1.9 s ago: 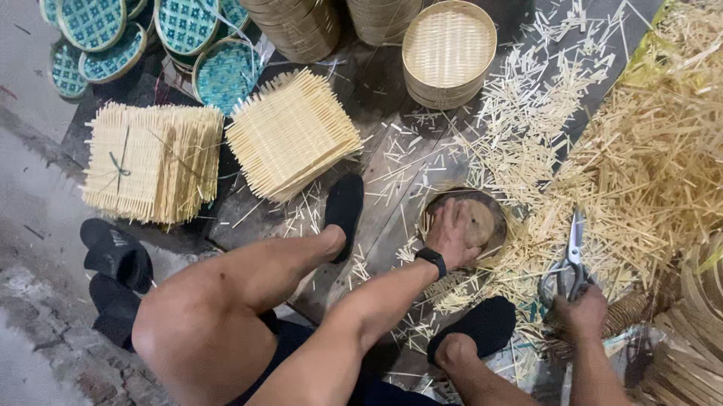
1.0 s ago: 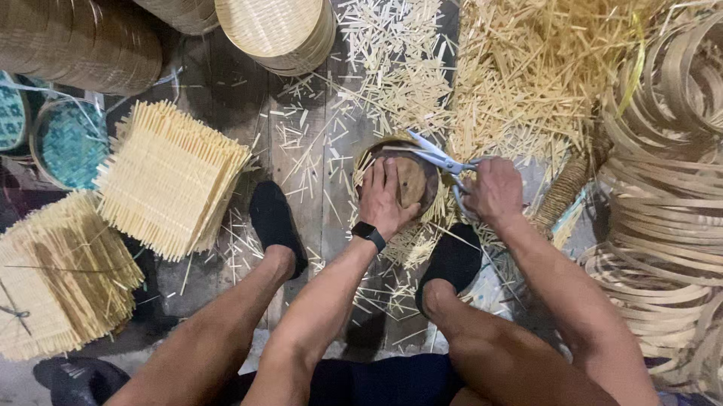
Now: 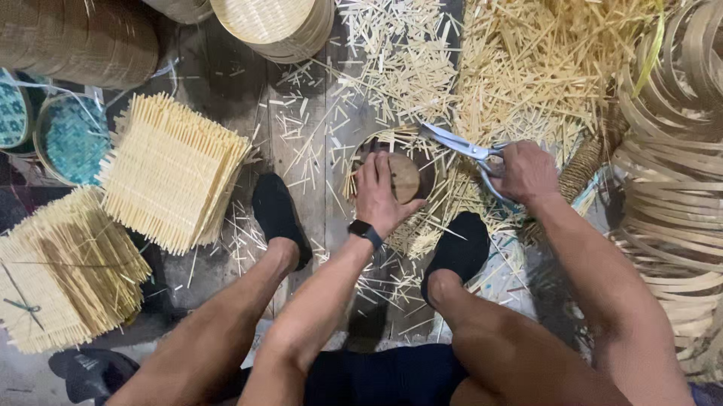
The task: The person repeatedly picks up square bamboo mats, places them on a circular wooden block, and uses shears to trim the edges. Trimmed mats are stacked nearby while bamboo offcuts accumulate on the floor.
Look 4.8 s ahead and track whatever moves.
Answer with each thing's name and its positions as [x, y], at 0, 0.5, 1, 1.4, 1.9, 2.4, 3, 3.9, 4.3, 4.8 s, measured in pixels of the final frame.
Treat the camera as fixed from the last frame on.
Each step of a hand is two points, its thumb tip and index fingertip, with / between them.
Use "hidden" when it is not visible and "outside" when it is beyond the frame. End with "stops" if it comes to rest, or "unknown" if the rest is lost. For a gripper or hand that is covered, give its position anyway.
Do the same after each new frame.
metal shears: [474, 152] [460, 151] [456, 154] [461, 156] [467, 154] [457, 153] [471, 161] [506, 131] stops
round wooden block: [394, 176] [387, 173] [395, 178] [397, 176] [395, 174] [402, 178] [399, 180] [411, 191] [414, 184] [409, 158]
round woven bamboo tray: [394, 176] [387, 173] [395, 178] [397, 176] [395, 174] [402, 178] [399, 180] [412, 187] [414, 182] [408, 159]
left hand: [419, 202]/[382, 149] [413, 199]/[391, 148] [397, 219]/[415, 164] [408, 208]/[396, 152] [416, 197]/[387, 146] [418, 212]/[416, 154] [379, 223]/[427, 184] [393, 143]/[393, 141] [374, 174]/[368, 172] [386, 189]/[389, 193]
right hand: [484, 173]/[505, 165] [469, 174]/[496, 155] [474, 171]/[492, 154] [477, 170]/[495, 157] [470, 175]/[497, 159] [471, 169]/[491, 145] [485, 176]/[501, 173] [449, 177]/[455, 176] [451, 190]/[453, 193] [438, 190]/[438, 194]

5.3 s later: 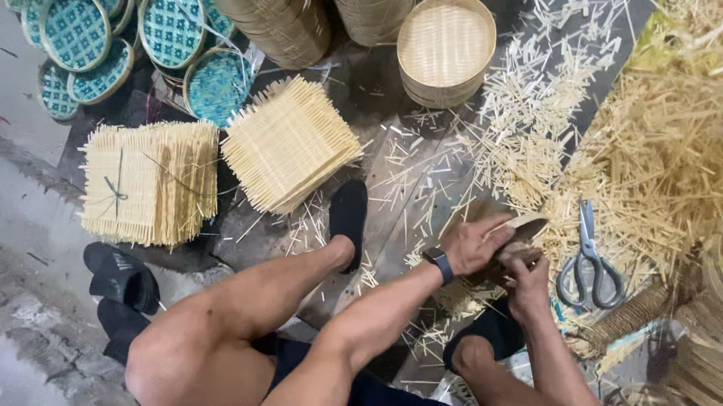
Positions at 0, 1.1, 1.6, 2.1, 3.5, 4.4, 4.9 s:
round wooden block: [514, 250] [577, 281] [579, 283] [579, 278] hidden hidden hidden
round woven bamboo tray: [503, 235] [492, 177] [443, 32] [443, 44] stops
woven bamboo mat: [289, 142] [289, 142] [289, 142] [289, 142] [472, 199] [491, 224] [490, 231]
left hand: [512, 231]/[514, 211] [451, 209]/[467, 201] [426, 87]/[438, 79] [434, 98]/[444, 76] [466, 253]/[480, 244] [437, 206]/[425, 188] [415, 188]/[403, 169]
right hand: [507, 251]/[517, 245] [549, 283]/[617, 271] [553, 285]/[622, 271] [563, 279]/[625, 263] [574, 246]/[536, 242] [541, 244]/[566, 243] outside

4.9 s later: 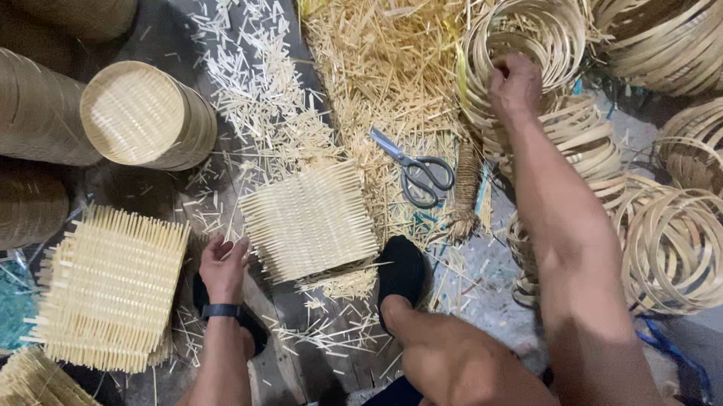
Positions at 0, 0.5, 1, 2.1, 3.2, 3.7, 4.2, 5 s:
bamboo hoop: hidden [588, 38] [359, 289] [307, 261] [307, 225] [315, 222] [322, 222] [321, 224]
left hand: [242, 241]/[223, 233] [226, 233]/[205, 225] [311, 235]/[333, 225] [232, 222]/[249, 235] [262, 234]/[258, 227] [277, 236]/[269, 232] [284, 238]/[277, 234] [301, 196]/[297, 185]
right hand: [500, 73]/[493, 67] [569, 84]/[562, 104] [337, 276]/[324, 253] [341, 185]/[337, 213] [345, 205]/[347, 198] [354, 204]/[357, 197] [357, 204]/[360, 197] [321, 276]/[303, 227]

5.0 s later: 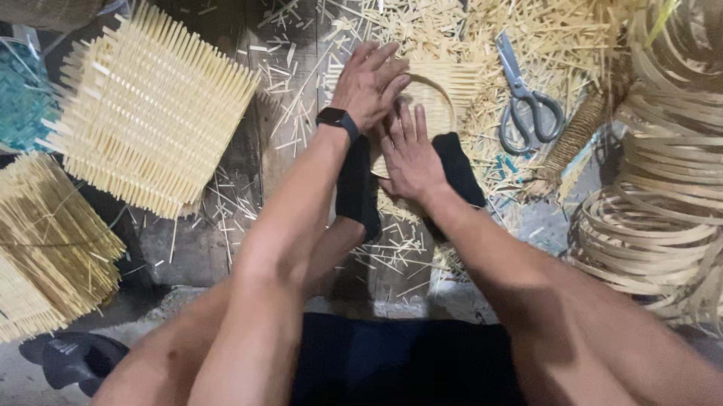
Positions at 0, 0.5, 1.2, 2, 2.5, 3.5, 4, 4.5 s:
metal shears: [521, 92] [521, 92] [521, 92] [521, 92] [530, 106] [527, 97] [499, 144] [480, 122]
woven bamboo mat: [409, 122] [413, 118] [404, 102] [402, 141] [432, 138] [425, 134] [427, 130] [429, 126]
left hand: [399, 81]/[400, 64] [404, 76]/[406, 67] [400, 71]/[401, 77] [394, 100]/[386, 79] [371, 175]/[394, 153] [417, 160]/[402, 111] [422, 165]/[417, 116] [424, 158]/[411, 109]
right hand: [381, 180]/[384, 120] [382, 181]/[380, 129] [397, 113]/[403, 81] [624, 106]/[630, 100] [519, 149]/[545, 127] [509, 115]/[512, 132] [479, 164]/[496, 166] [480, 144]/[504, 126]

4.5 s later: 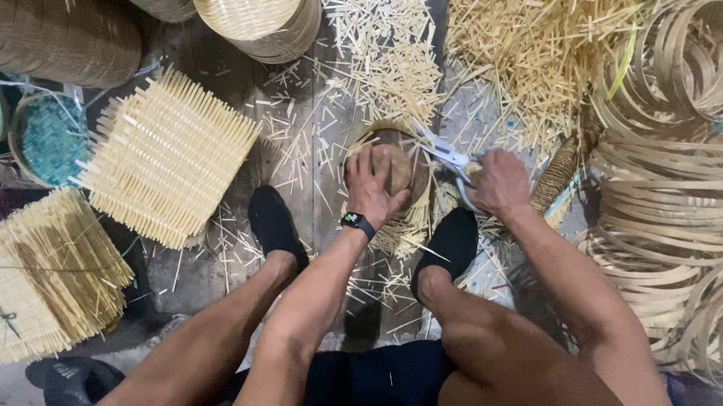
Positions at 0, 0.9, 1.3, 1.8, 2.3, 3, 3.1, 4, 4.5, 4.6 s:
metal shears: [456, 161] [447, 154] [446, 150] [440, 155] [435, 151] [445, 152] [436, 148] [499, 130] [490, 122] [490, 122]
round wooden block: [386, 168] [385, 172] [383, 173] [384, 178] [385, 178] [381, 175] [385, 173] [386, 185] [395, 187] [396, 184]
woven bamboo mat: [386, 168] [385, 172] [383, 173] [384, 178] [385, 178] [381, 175] [385, 173] [386, 182] [396, 187] [397, 184]
left hand: [402, 194]/[388, 150] [403, 203]/[390, 146] [401, 211]/[397, 153] [399, 208]/[386, 150] [399, 208]/[378, 149] [399, 200]/[375, 147] [401, 206]/[383, 148] [374, 147]/[368, 142] [369, 143]/[365, 145] [357, 162]/[353, 166]
right hand: [459, 181]/[483, 165] [462, 165]/[475, 148] [464, 162]/[478, 148] [453, 176]/[476, 151] [454, 170]/[474, 153] [457, 167]/[472, 148] [456, 171]/[470, 147] [476, 165]/[499, 146] [433, 173]/[444, 170] [433, 184]/[437, 182]

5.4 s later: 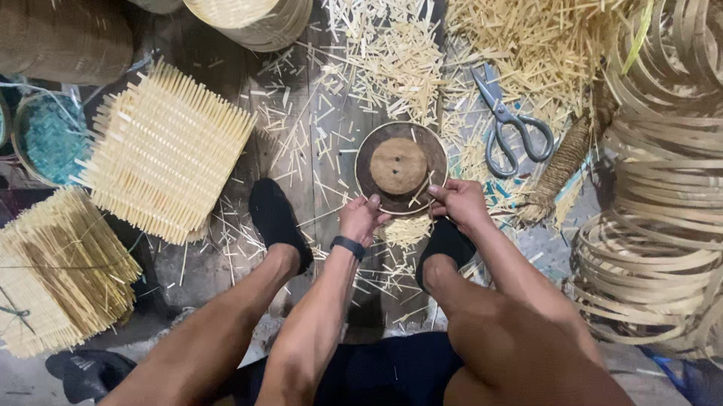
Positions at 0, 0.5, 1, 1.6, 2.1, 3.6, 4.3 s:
round wooden block: [400, 167] [424, 171] [502, 152] [496, 159] [492, 157] [373, 151] [373, 151]
woven bamboo mat: [400, 167] [405, 155] [368, 159] outside outside outside outside
bamboo hoop: [400, 167] [405, 155] [368, 159] outside outside outside outside
woven bamboo mat: [167, 152] [167, 152] [167, 152] [167, 152] [167, 152] [180, 124] [182, 133]
left hand: [378, 198]/[381, 200] [391, 175]/[385, 147] [368, 154]/[355, 142] [265, 59]/[270, 29] [245, 34]/[255, 20] [194, 157]/[189, 146] [227, 181]/[190, 153]
right hand: [430, 188]/[433, 196] [408, 171]/[438, 144] [483, 167]/[533, 125] [477, 170]/[520, 126] [474, 173]/[517, 125] [441, 163]/[433, 166] [445, 167]/[439, 171]

